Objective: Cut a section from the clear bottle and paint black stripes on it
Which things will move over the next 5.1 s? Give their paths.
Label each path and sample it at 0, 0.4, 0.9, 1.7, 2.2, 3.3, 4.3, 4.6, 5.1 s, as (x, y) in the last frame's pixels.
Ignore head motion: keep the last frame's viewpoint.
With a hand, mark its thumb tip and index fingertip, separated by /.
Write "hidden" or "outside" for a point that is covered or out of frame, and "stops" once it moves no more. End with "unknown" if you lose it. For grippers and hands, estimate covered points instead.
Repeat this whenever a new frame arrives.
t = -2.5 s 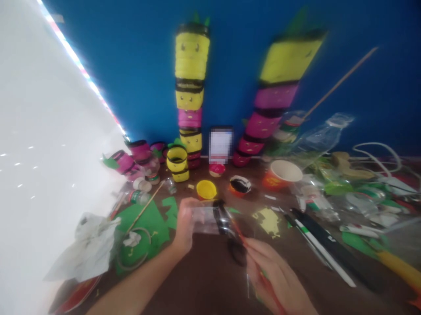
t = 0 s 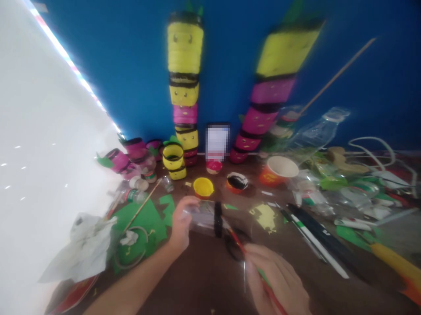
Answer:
clear plastic bottle section with black rim: (204, 218) (203, 217) (203, 217) (201, 205) (203, 206) (203, 209) (204, 211) stops
red-handled paintbrush: (254, 264) (252, 267) (254, 267) (292, 193) (269, 194) (253, 253) (253, 257) (254, 255) (259, 267)
left hand: (190, 214)/(197, 205) (190, 213)/(197, 205) (189, 213)/(195, 203) (186, 211)/(185, 192) (187, 206)/(190, 195) (194, 215)/(190, 195) (196, 218)/(191, 197) stops
right hand: (255, 262)/(246, 259) (252, 261)/(244, 260) (255, 264)/(247, 260) (260, 184)/(257, 190) (248, 186)/(247, 193) (250, 249)/(242, 243) (252, 252)/(243, 246) (254, 253)/(244, 246) (258, 258)/(247, 255)

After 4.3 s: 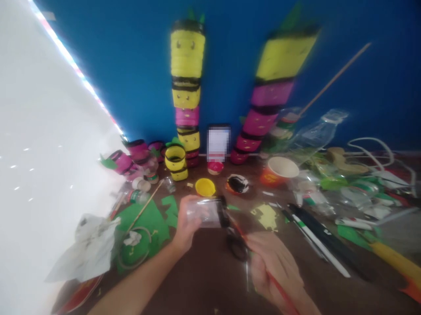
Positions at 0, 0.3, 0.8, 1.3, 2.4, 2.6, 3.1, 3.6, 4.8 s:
red-handled paintbrush: (257, 256) (257, 254) (262, 266) (258, 258) (275, 245) (278, 242) (263, 254) stops
right hand: (255, 251)/(247, 245) (257, 252)/(247, 246) (261, 258)/(251, 254) (258, 257)/(249, 252) unknown

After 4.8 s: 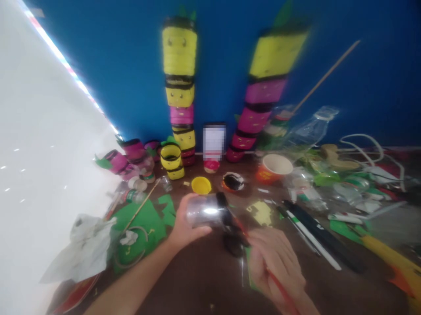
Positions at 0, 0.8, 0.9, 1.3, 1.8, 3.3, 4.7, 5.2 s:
red-handled paintbrush: (257, 252) (284, 237) (286, 225) (278, 217) (283, 223) (263, 248) (262, 248) (260, 244)
left hand: (211, 231)/(196, 196) (208, 226)/(196, 197) (208, 225)/(197, 198) (214, 222)/(199, 199) stops
right hand: (256, 247)/(249, 246) (276, 231)/(268, 222) (268, 213)/(261, 206) (247, 195)/(244, 193) (277, 216)/(267, 209) (253, 237)/(247, 234) stops

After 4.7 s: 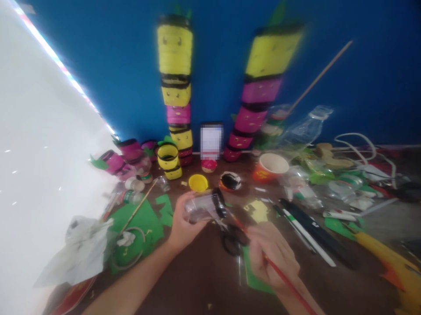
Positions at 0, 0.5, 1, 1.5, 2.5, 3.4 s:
red-handled paintbrush: (258, 246) (256, 243) (255, 242) (257, 244) (261, 250) (254, 253)
left hand: (210, 218)/(194, 197) (210, 218)/(194, 198) (210, 218)/(194, 198) (206, 214)/(192, 195) (203, 212)/(194, 198) (202, 211)/(195, 199)

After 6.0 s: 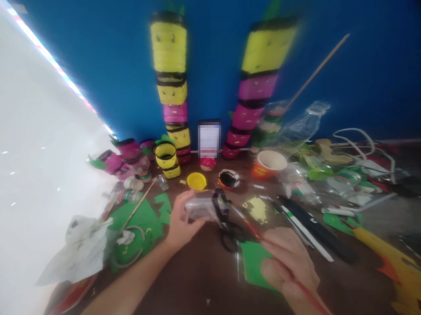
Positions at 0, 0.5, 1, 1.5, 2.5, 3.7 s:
red-handled paintbrush: (268, 249) (257, 244) (256, 248) (260, 243) (257, 250) (253, 250)
right hand: (266, 258)/(257, 243) (249, 241)/(242, 232) (250, 239)/(240, 234) (251, 233)/(249, 233) (250, 234)/(250, 245) (249, 236)/(241, 238)

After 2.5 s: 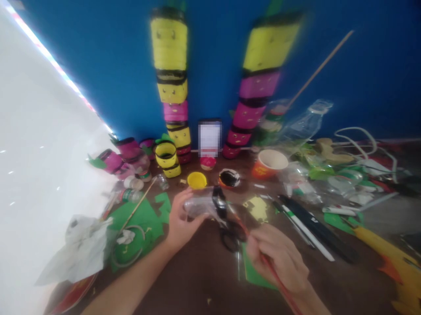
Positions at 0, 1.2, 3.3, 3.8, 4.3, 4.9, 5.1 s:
clear plastic bottle section with black rim: (206, 206) (205, 205) (209, 208) (194, 197) (182, 195) (173, 201) (167, 195)
red-handled paintbrush: (258, 249) (254, 250) (286, 240) (273, 226) (276, 227) (291, 221) (291, 221)
left hand: (205, 214)/(192, 195) (204, 211)/(193, 197) (208, 221)/(194, 200) (194, 211)/(190, 203) (170, 191)/(185, 202) (173, 190)/(181, 207) (163, 190)/(180, 200)
right hand: (251, 234)/(251, 245) (251, 236)/(243, 238) (306, 252)/(279, 234) (269, 223)/(267, 224) (263, 216)/(264, 210) (279, 204)/(276, 216) (292, 207)/(277, 212)

